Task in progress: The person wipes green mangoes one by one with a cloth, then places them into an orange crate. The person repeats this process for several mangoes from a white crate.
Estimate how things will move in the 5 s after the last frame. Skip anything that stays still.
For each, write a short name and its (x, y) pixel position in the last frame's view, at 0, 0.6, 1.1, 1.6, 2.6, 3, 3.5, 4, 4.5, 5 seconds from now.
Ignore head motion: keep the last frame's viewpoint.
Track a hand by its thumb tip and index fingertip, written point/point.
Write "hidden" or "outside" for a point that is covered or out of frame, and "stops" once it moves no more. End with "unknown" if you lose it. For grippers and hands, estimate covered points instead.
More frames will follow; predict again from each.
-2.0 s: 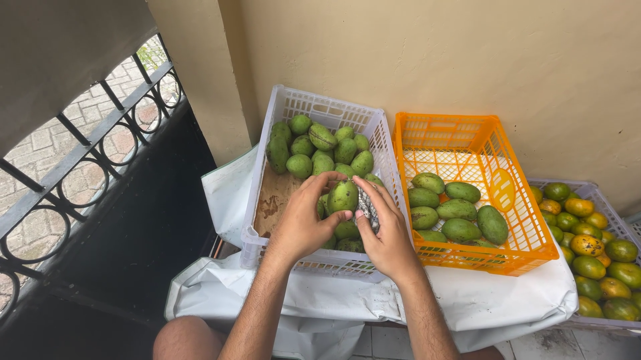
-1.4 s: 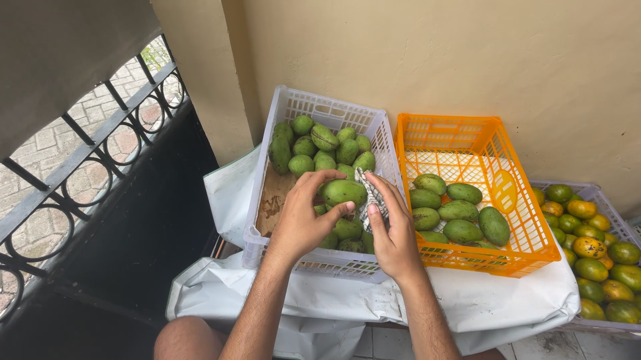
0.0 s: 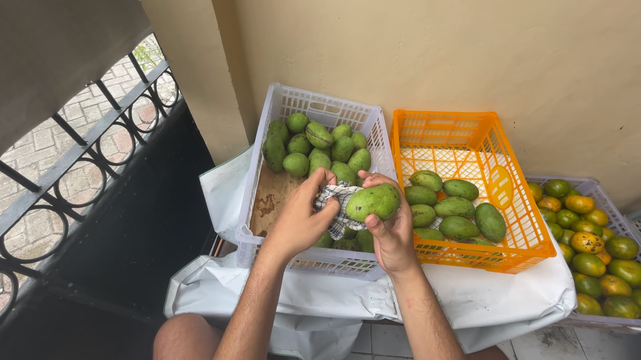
green mango with small dark spots: (373, 202) (367, 194) (371, 199) (361, 197) (362, 197) (367, 190) (368, 196) (359, 204) (345, 208) (350, 202)
black and white checkered cloth: (337, 205) (333, 200) (342, 191) (335, 193) (339, 189) (340, 192) (348, 192) (340, 184) (333, 188) (334, 195)
left hand: (333, 199)/(336, 189) (341, 198)/(336, 174) (349, 205)/(362, 182) (347, 196)/(359, 173) (349, 201)/(357, 170) (349, 204)/(359, 175) (345, 206)/(369, 177) (350, 206)/(366, 185) (327, 176)/(347, 174) (329, 178)/(351, 170)
right hand: (368, 212)/(368, 187) (345, 206)/(378, 181) (347, 206)/(360, 171) (341, 218)/(368, 182) (348, 213)/(363, 176) (360, 198)/(361, 175) (352, 207)/(358, 164) (344, 219)/(359, 186) (346, 219)/(352, 188) (346, 219)/(376, 181)

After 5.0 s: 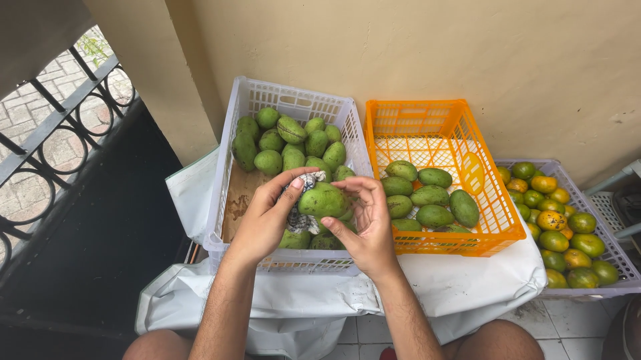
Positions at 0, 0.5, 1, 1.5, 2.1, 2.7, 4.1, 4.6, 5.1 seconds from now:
green mango with small dark spots: (324, 201) (335, 196) (346, 188) (356, 191) (353, 196) (347, 198) (342, 207) (344, 207) (332, 220)
black and white checkered cloth: (306, 195) (316, 190) (314, 204) (310, 197) (306, 198) (311, 207) (331, 203) (331, 204) (312, 203)
left hand: (299, 178)/(322, 168) (316, 191)/(326, 166) (323, 196)/(329, 175) (323, 200)/(323, 183) (316, 195)/(320, 187) (315, 191)/(317, 211) (326, 206)/(339, 178) (325, 207)/(339, 175) (315, 197)/(326, 187)
right hand: (320, 219)/(349, 177) (334, 209)/(342, 175) (338, 207)/(359, 173) (348, 208)/(375, 182) (347, 211)/(375, 188) (337, 214)/(366, 188) (324, 221)/(352, 174) (332, 212)/(336, 181) (311, 239)/(331, 192)

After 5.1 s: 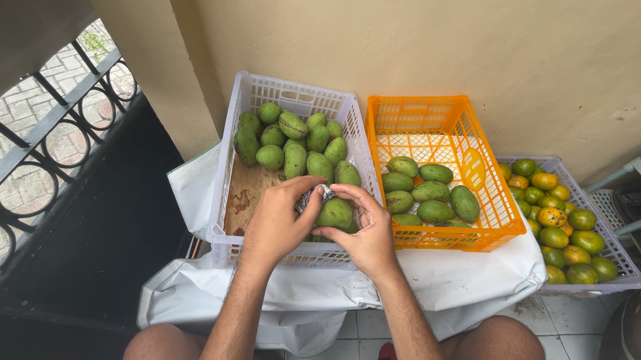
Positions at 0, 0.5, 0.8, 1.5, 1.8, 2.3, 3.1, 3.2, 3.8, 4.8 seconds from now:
green mango with small dark spots: (335, 213) (337, 206) (347, 190) (339, 198) (331, 200) (368, 180) (389, 153) (388, 152) (389, 159) (399, 149)
black and white checkered cloth: (314, 196) (318, 224) (323, 246) (314, 229) (275, 215) (273, 199) stops
pale green speckled mango: (402, 167) (402, 167) (402, 167) (402, 167) (402, 167) (402, 167) hidden hidden hidden (419, 158)
left hand: (318, 190)/(329, 180) (317, 185)/(333, 183) (334, 207)/(338, 195) (314, 186)/(315, 193) (286, 184)/(286, 188) (281, 170)/(284, 177) (281, 168)/(290, 171) stops
right hand: (313, 232)/(333, 185) (343, 213)/(346, 179) (352, 197)/(357, 171) (342, 202)/(350, 175) (338, 205)/(345, 178) (375, 191)/(387, 159) (389, 163)/(387, 137) (389, 161)/(386, 136) (390, 167)/(387, 147) (401, 167)/(423, 155)

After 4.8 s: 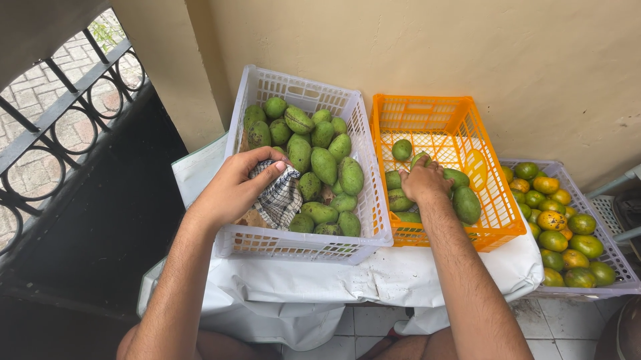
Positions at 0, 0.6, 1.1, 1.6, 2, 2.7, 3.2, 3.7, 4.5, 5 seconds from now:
black and white checkered cloth: (277, 196) (278, 195) (275, 193) (276, 194) (275, 194) (347, 160) (336, 194) (330, 155) (330, 159) (343, 170)
green mango with dark blotch: (351, 176) (351, 176) (346, 175) (353, 156) (344, 186) (339, 191) (364, 170) (339, 174) (349, 178) (352, 178)
left hand: (281, 162)/(289, 168) (281, 162)/(289, 168) (280, 159)/(288, 165) (281, 162)/(288, 167) (279, 164)/(288, 165) (326, 168)/(348, 142) (320, 200)/(333, 190) (319, 168)/(330, 137) (318, 170)/(326, 142) (329, 182)/(344, 162)
right hand: (403, 169)/(426, 158) (405, 158)/(410, 144) (341, 196)/(345, 159) (360, 157)/(364, 138) (365, 165)/(338, 170) (351, 173)/(344, 160) (382, 165)/(386, 150) (333, 180)/(344, 157) (364, 168)/(373, 162) (358, 186)/(368, 163)

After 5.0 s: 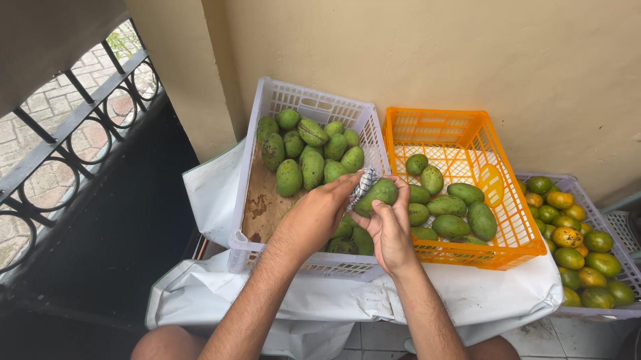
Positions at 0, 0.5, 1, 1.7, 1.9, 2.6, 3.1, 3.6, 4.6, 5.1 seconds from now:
black and white checkered cloth: (364, 185) (350, 189) (366, 176) (359, 182) (364, 183) (353, 183) (353, 182) (356, 180) (345, 179) (354, 198)
green mango with dark blotch: (377, 196) (384, 191) (380, 192) (375, 192) (377, 187) (372, 201) (377, 192) (373, 177) (360, 201) (369, 214)
left hand: (349, 197)/(364, 177) (340, 198)/(348, 177) (341, 208)/(368, 171) (344, 197)/(365, 163) (345, 198)/(369, 162) (350, 190)/(359, 169) (348, 187)/(358, 165) (351, 197)/(366, 164) (347, 182)/(355, 159) (355, 196)/(368, 181)
right hand: (377, 202)/(387, 178) (388, 186)/(402, 177) (362, 198)/(375, 173) (350, 205)/(384, 178) (365, 195)/(378, 171) (344, 216)/(381, 178) (353, 209)/(393, 171) (370, 201)/(390, 165) (362, 207)/(357, 180) (387, 198)/(351, 200)

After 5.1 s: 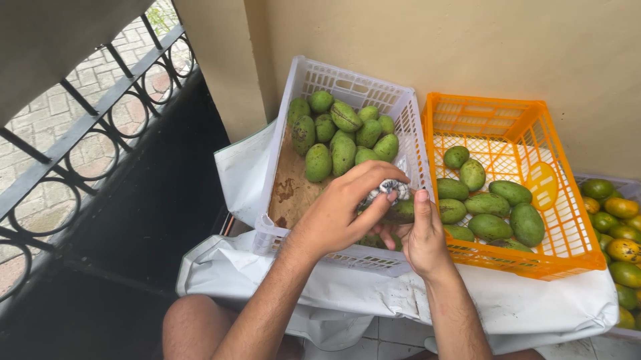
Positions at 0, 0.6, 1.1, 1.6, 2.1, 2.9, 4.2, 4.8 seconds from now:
black and white checkered cloth: (389, 191) (365, 161) (381, 172) (369, 175) (390, 187) (376, 173) (362, 176) (369, 182)
green mango with dark blotch: (401, 208) (380, 191) (392, 187) (387, 196) (397, 210) (403, 171) stops
left hand: (390, 190)/(405, 174) (365, 161)/(371, 156) (377, 171)/(386, 156) (372, 172)/(375, 183) (386, 201)/(397, 176) (376, 176)/(383, 149) (360, 162)/(376, 163) (365, 165)/(371, 187)
right hand: (423, 193)/(382, 192) (376, 201)/(382, 169) (393, 187)/(389, 167) (386, 202)/(404, 178) (373, 209)/(393, 182) (399, 172)/(418, 146) (387, 186)/(419, 143) (392, 182)/(411, 143)

